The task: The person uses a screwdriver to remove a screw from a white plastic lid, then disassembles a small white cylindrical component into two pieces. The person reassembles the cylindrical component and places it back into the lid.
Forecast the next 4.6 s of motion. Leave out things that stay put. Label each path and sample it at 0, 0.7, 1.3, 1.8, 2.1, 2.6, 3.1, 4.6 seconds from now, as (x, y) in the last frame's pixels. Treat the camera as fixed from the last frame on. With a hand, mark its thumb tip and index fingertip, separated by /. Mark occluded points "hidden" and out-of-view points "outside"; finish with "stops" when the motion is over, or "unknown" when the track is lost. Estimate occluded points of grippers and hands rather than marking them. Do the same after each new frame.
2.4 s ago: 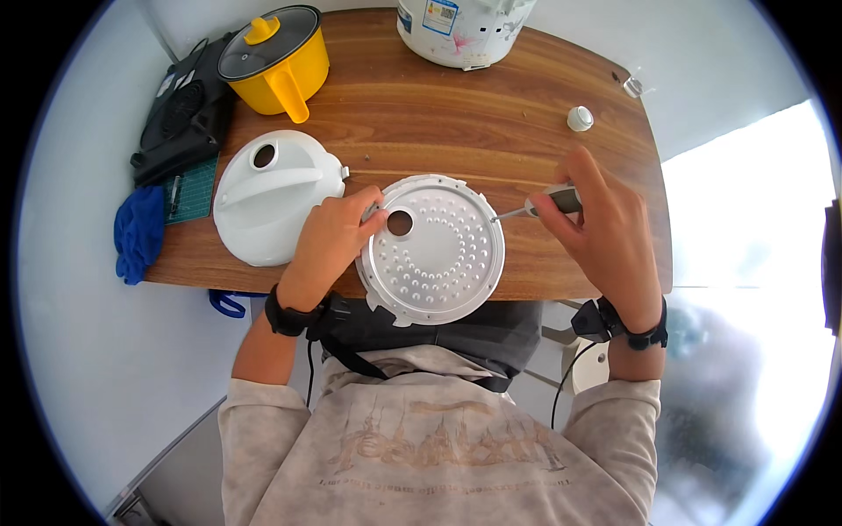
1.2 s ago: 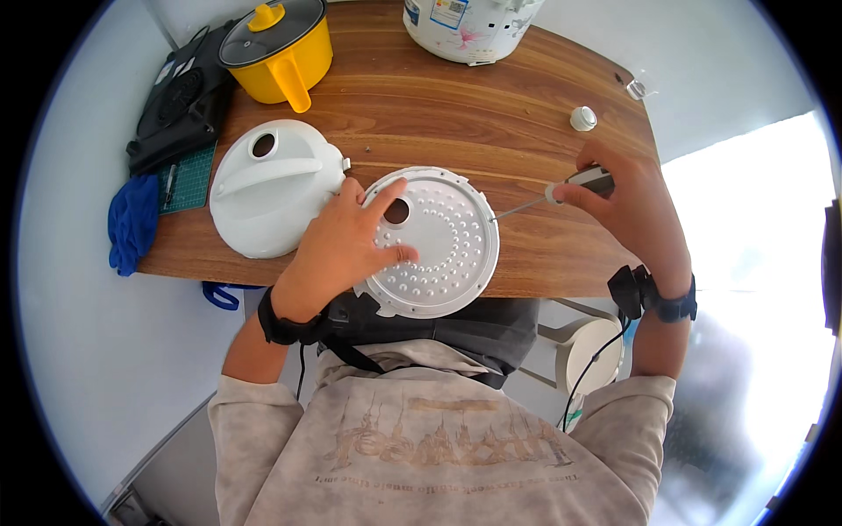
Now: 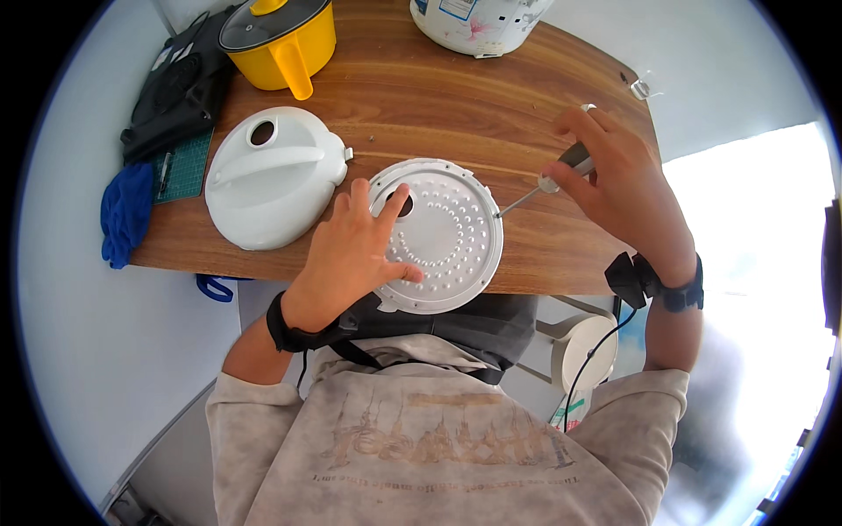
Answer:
grey-handled screwdriver: (553, 180) (545, 166) (525, 175) (545, 211) (548, 211) (558, 215) (557, 207) (580, 200)
round dimpled inner lid: (433, 235) (433, 236) (434, 235) (435, 236) (434, 236) (434, 237) (435, 237) (445, 216)
left hand: (418, 280)/(401, 192) (416, 277)/(401, 193) (421, 278)/(400, 194) (425, 279)/(399, 194) (427, 280)/(398, 195) (426, 280)/(399, 194) (423, 278)/(401, 194) (375, 158)/(371, 131)
right hand: (551, 168)/(568, 139) (535, 144)/(573, 128) (523, 175)/(526, 148) (552, 196)/(544, 152) (558, 210)/(574, 203) (577, 233)/(580, 210) (562, 207)/(576, 196) (595, 217)/(602, 207)

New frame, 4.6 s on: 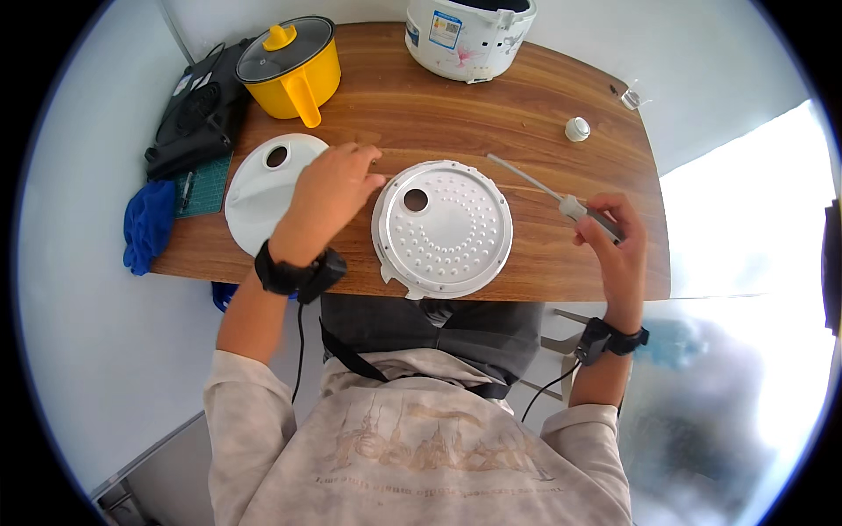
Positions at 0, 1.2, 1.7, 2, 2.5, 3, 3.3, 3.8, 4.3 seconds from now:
grey-handled screwdriver: (566, 204) (537, 218) (535, 219) (535, 220) (536, 220) (537, 222) (536, 222) (569, 205) (533, 241)
small metal screw: hidden hidden (388, 224) (388, 243) (387, 250) (389, 249) (388, 251) hidden hidden
left hand: (377, 178)/(373, 154) (371, 164)/(372, 158) (380, 231)/(384, 222) (382, 243)/(384, 236) (381, 253)/(381, 244) (380, 254)/(382, 245) (379, 255)/(381, 247) (365, 232)/(377, 208) (371, 244)/(377, 211)
right hand: (581, 218)/(588, 208) (553, 229)/(553, 225) (553, 230)/(553, 225) (552, 230)/(552, 226) (554, 231)/(553, 226) (554, 232)/(553, 227) (554, 233)/(553, 227) (584, 224)/(571, 210) (501, 261)/(518, 268)

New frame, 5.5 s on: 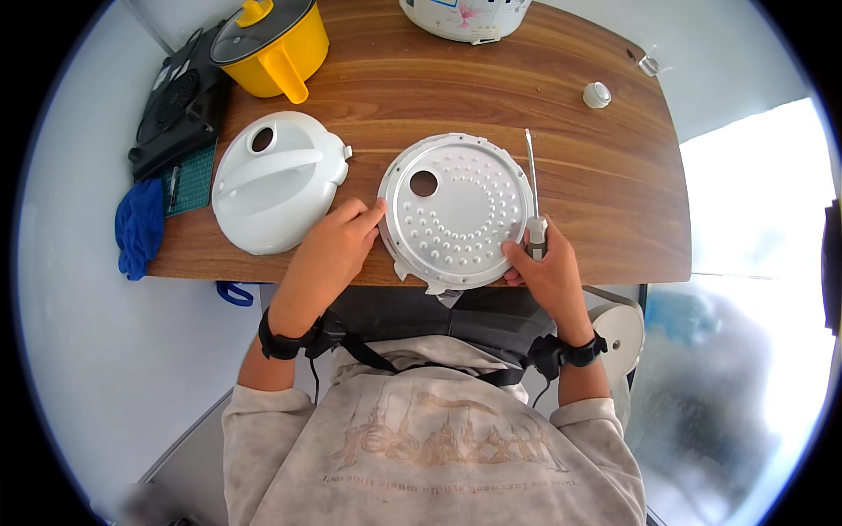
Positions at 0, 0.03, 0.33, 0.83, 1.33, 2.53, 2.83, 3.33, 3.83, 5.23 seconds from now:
grey-handled screwdriver: (535, 218) (534, 226) (529, 225) (434, 236) (405, 239) (404, 234) (403, 235) (403, 235) (410, 222) (451, 231)
left hand: (373, 235)/(385, 205) (372, 234)/(383, 205) (370, 236)/(382, 209) (376, 243)/(392, 229) (381, 245)/(396, 228) (399, 247)/(388, 218) stops
right hand: (507, 243)/(515, 236) (506, 243)/(515, 235) (511, 246)/(526, 234) (434, 256)/(443, 241) (414, 258)/(420, 242) (411, 256)/(423, 241) (410, 257)/(420, 242) (411, 257)/(417, 239) (418, 251)/(423, 227) (438, 233)/(472, 201)

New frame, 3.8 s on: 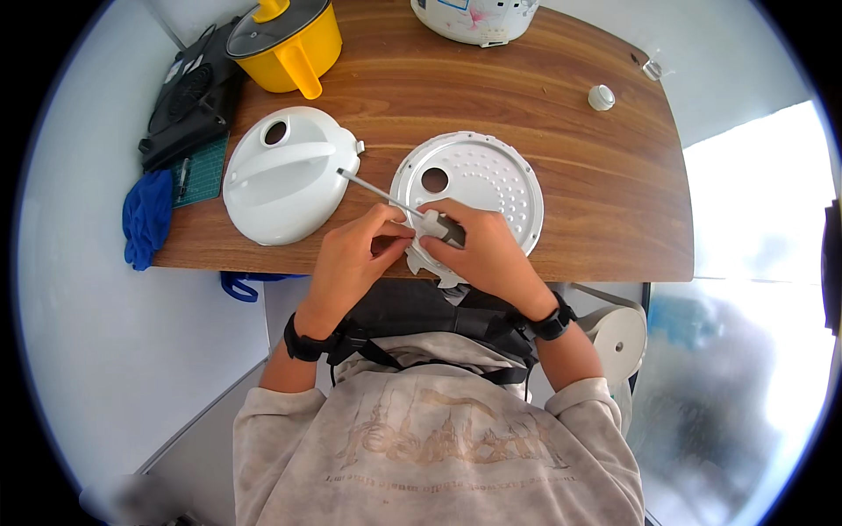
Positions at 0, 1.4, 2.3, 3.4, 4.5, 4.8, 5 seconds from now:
grey-handled screwdriver: (421, 216) (464, 218) (461, 214) (418, 207) (421, 213) (420, 203) (402, 211)
right hand: (428, 243)/(433, 220) (452, 219)/(484, 189) (443, 214)/(481, 193) (417, 210)/(412, 174) (374, 242)/(427, 192) (375, 233)/(431, 181) (383, 244)/(389, 182)

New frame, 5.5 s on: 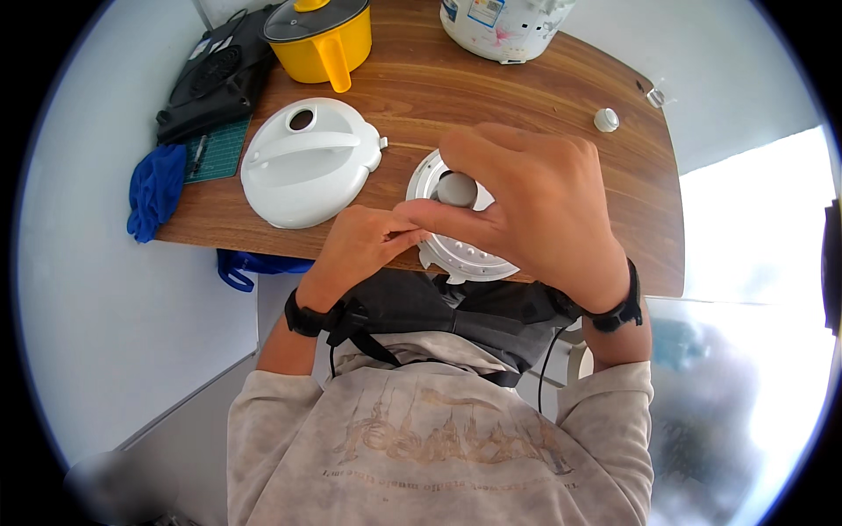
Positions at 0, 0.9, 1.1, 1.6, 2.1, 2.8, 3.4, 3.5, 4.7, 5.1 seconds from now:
grey-handled screwdriver: (454, 192) (453, 204) (448, 205) (423, 197) (440, 194) (451, 183) (461, 194) (459, 195) (457, 209) (455, 207)
right hand: (423, 217)/(455, 167) (417, 216)/(469, 190) (411, 204)/(467, 189) (425, 219)/(413, 174) (455, 194)/(438, 156) (427, 192)/(475, 171) (438, 191)/(459, 167) (437, 207)/(451, 175) (458, 226)/(448, 188) (458, 229)/(444, 188)

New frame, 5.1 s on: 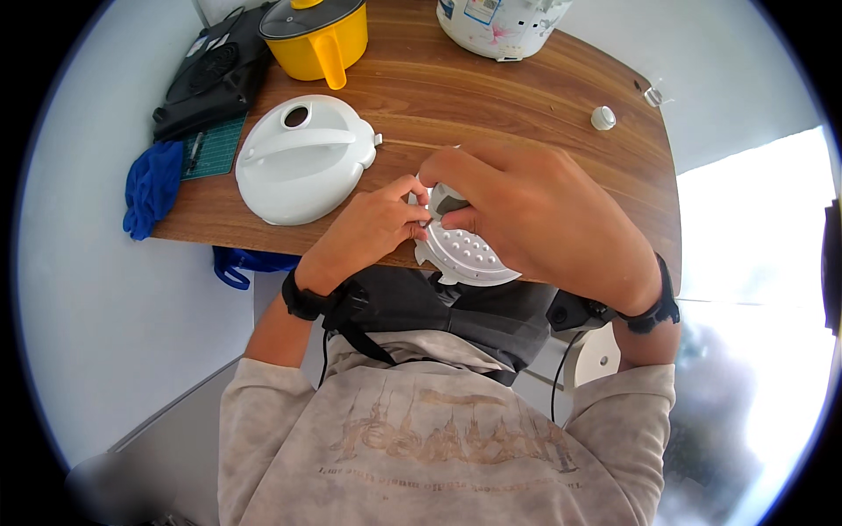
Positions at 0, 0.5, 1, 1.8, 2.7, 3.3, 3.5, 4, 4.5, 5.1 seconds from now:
grey-handled screwdriver: (449, 203) (447, 193) (451, 180) (457, 202) (442, 195) (452, 217) (454, 211) (427, 213) (441, 217) (457, 199)
left hand: (422, 236)/(418, 221) (425, 242)/(423, 226) (424, 241)/(421, 227) (430, 241)/(431, 225) (427, 242)/(426, 227) (434, 251)/(431, 227) stops
right hand: (452, 224)/(438, 183) (430, 221)/(439, 172) (415, 180)/(450, 155) (492, 194)/(500, 191) (461, 192)/(442, 162) (482, 227)/(470, 202) (470, 227)/(468, 197) (454, 216)/(414, 186) (456, 227)/(459, 212) (455, 209)/(461, 182)

